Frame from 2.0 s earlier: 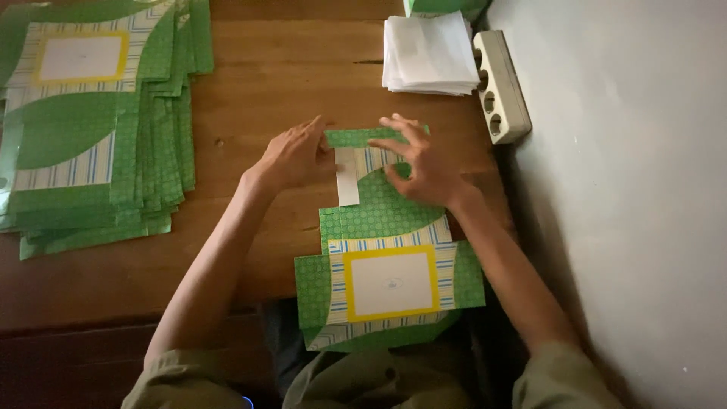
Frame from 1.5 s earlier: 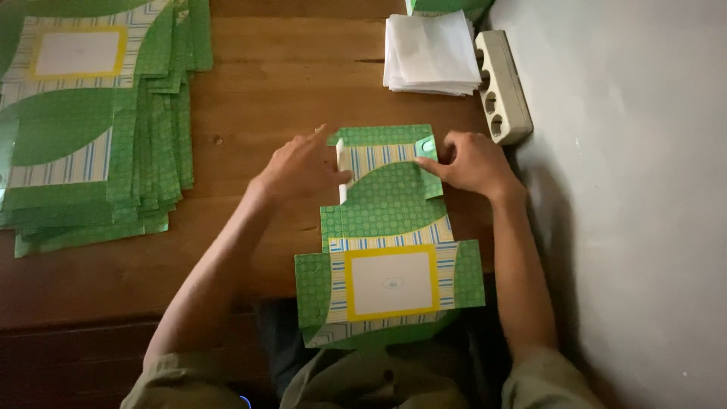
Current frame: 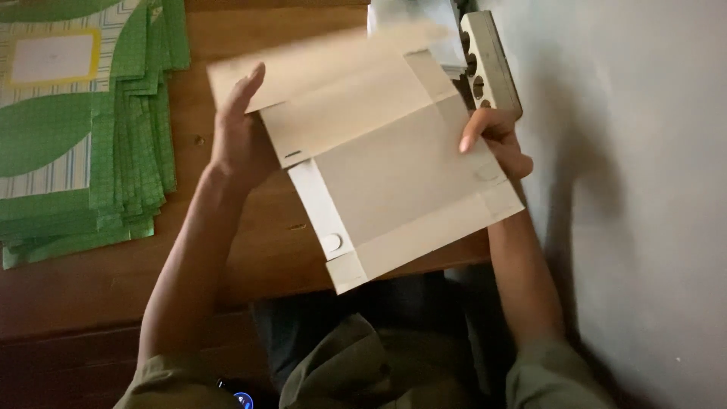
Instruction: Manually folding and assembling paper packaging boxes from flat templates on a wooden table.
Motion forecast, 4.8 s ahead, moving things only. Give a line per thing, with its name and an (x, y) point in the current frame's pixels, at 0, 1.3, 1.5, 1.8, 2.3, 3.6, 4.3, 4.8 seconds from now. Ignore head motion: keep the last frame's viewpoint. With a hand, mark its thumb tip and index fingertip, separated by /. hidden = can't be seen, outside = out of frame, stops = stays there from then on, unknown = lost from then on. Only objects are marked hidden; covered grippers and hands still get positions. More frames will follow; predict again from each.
green printed cardboard box template: (361, 127) (334, 145) (335, 148) (341, 146) (345, 149) (343, 167) (328, 173) (327, 174)
left hand: (260, 70)/(288, 77) (333, 235)/(295, 197) (336, 234)/(287, 193) (339, 233)/(291, 188) (380, 231)/(331, 170) (369, 169)/(367, 138) (361, 174)/(350, 113) (362, 173)/(351, 114)
right hand: (472, 145)/(465, 151) (398, 167)/(401, 152) (399, 165)/(404, 163) (406, 180)/(426, 187) (399, 182)/(427, 187) (380, 141)/(374, 137) (369, 147)/(358, 126) (364, 157)/(358, 127)

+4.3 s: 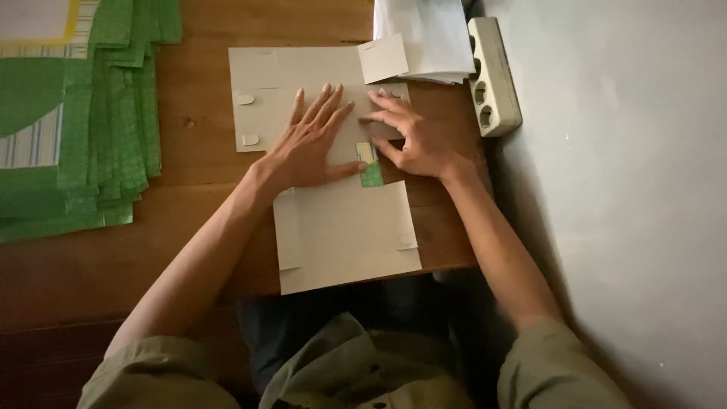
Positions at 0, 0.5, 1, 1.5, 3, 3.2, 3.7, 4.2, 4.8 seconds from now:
right hand: (373, 144)/(362, 122) (368, 154)/(362, 123) (371, 178)/(360, 120) (370, 177)/(364, 121) (372, 183)/(359, 119) (367, 174)/(360, 123) (369, 147)/(363, 124) (379, 187)/(366, 121) (371, 171)/(362, 123)

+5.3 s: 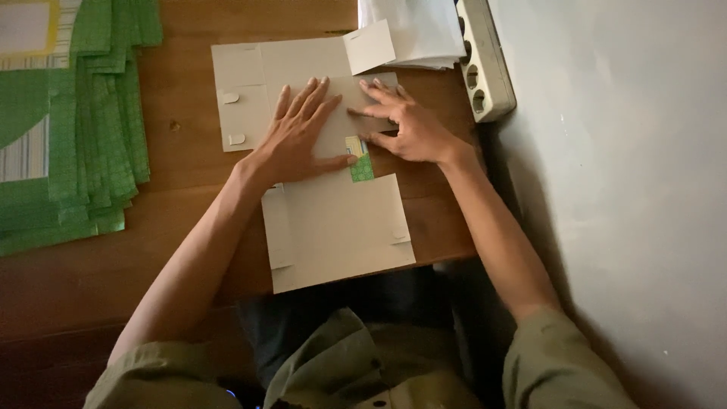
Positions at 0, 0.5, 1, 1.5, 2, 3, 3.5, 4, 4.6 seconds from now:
green printed cardboard box template: (318, 161) (317, 161) (316, 163) (315, 163) (313, 164) (336, 168) stops
left hand: (353, 162)/(342, 100) (353, 160)/(340, 95) (316, 113)/(313, 85) (255, 149)/(234, 185) (261, 151)/(256, 163) (294, 161)/(284, 82) (287, 152)/(279, 87) (300, 193)/(284, 84) (296, 188)/(285, 88)
right hand: (361, 140)/(355, 117) (367, 170)/(351, 106) (364, 158)/(345, 115) (360, 139)/(347, 112) (359, 142)/(323, 125) (349, 161)/(301, 158) (325, 170)/(297, 160) (323, 173)/(302, 160) (318, 172)/(304, 158)

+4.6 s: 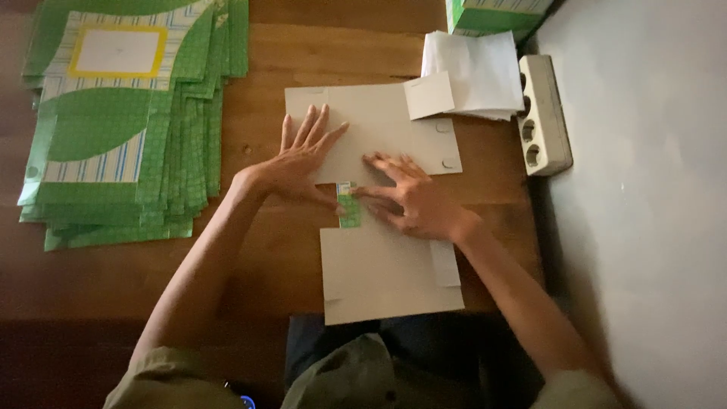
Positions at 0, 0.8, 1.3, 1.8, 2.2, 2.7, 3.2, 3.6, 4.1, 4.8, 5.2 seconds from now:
green printed cardboard box template: (382, 201) (382, 202) (381, 201) (381, 202) (382, 202) (382, 202) (381, 201) (366, 171) (381, 143) (366, 183) (369, 185)
left hand: (343, 218)/(346, 125) (343, 197)/(344, 125) (351, 244)/(362, 142) (341, 203)/(349, 129) (337, 200)/(347, 132) (344, 235)/(355, 141) (326, 200)/(329, 192) (298, 166)/(304, 148) (316, 161)/(319, 106) (434, 366)/(409, 406) (446, 346)/(415, 396)
right hand: (367, 208)/(355, 192) (370, 209)/(353, 193) (372, 209)/(355, 194) (373, 210)/(354, 194) (372, 210)/(352, 194) (370, 211)/(357, 194) (432, 194)/(418, 197) (419, 197)/(424, 177) (435, 166)/(430, 150) (415, 191)/(417, 193) (415, 195)/(426, 201)

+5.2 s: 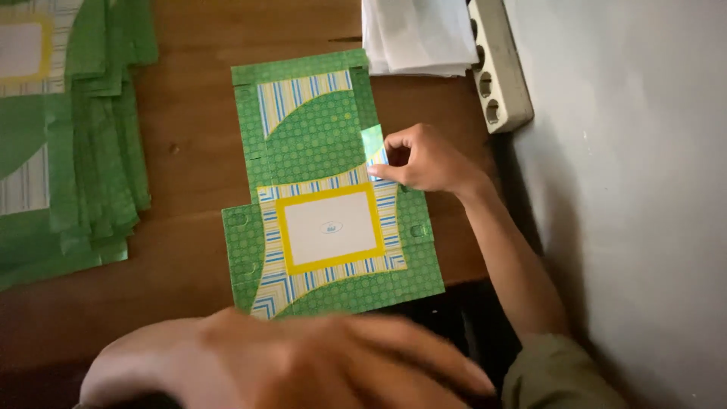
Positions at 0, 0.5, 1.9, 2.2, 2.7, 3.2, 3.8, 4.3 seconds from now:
left hand: outside (354, 176)/(353, 121) (350, 177)/(345, 157) (351, 177)/(346, 157) (348, 180)/(348, 152) (348, 178)/(345, 152) (348, 179)/(346, 154) (331, 156)/(343, 148)
right hand: (369, 172)/(382, 176) (377, 167)/(389, 166) (362, 177)/(347, 113) (365, 188)/(346, 112) (356, 138)/(348, 113) (355, 149)/(349, 114) (354, 175)/(348, 115) (356, 145)/(347, 117)

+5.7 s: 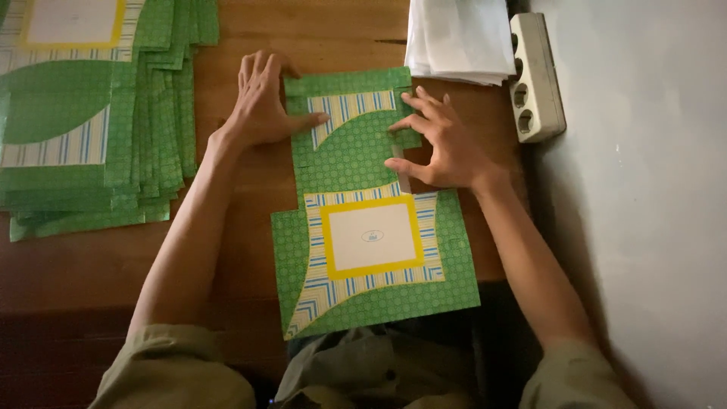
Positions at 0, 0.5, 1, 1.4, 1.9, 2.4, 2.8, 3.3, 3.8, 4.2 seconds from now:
green printed cardboard box template: (354, 178) (364, 190) (368, 198) (376, 200) (385, 199) (405, 181) (410, 166) (392, 158) (393, 162) (393, 164)
left hand: (326, 120)/(295, 80) (349, 140)/(311, 95) (350, 145)/(314, 107) (345, 100)/(330, 77) (338, 98)/(337, 77) (356, 119)/(370, 113) (356, 156)/(348, 164) (356, 147)/(349, 163) (360, 162)/(348, 154) (350, 146)/(346, 133)
right hand: (389, 168)/(391, 135) (382, 174)/(379, 133) (385, 173)/(380, 134) (395, 158)/(401, 132) (402, 143)/(411, 105) (457, 92)/(470, 77) (480, 82)/(494, 62) (423, 134)/(427, 141) (373, 164)/(404, 164) (370, 163)/(400, 165)

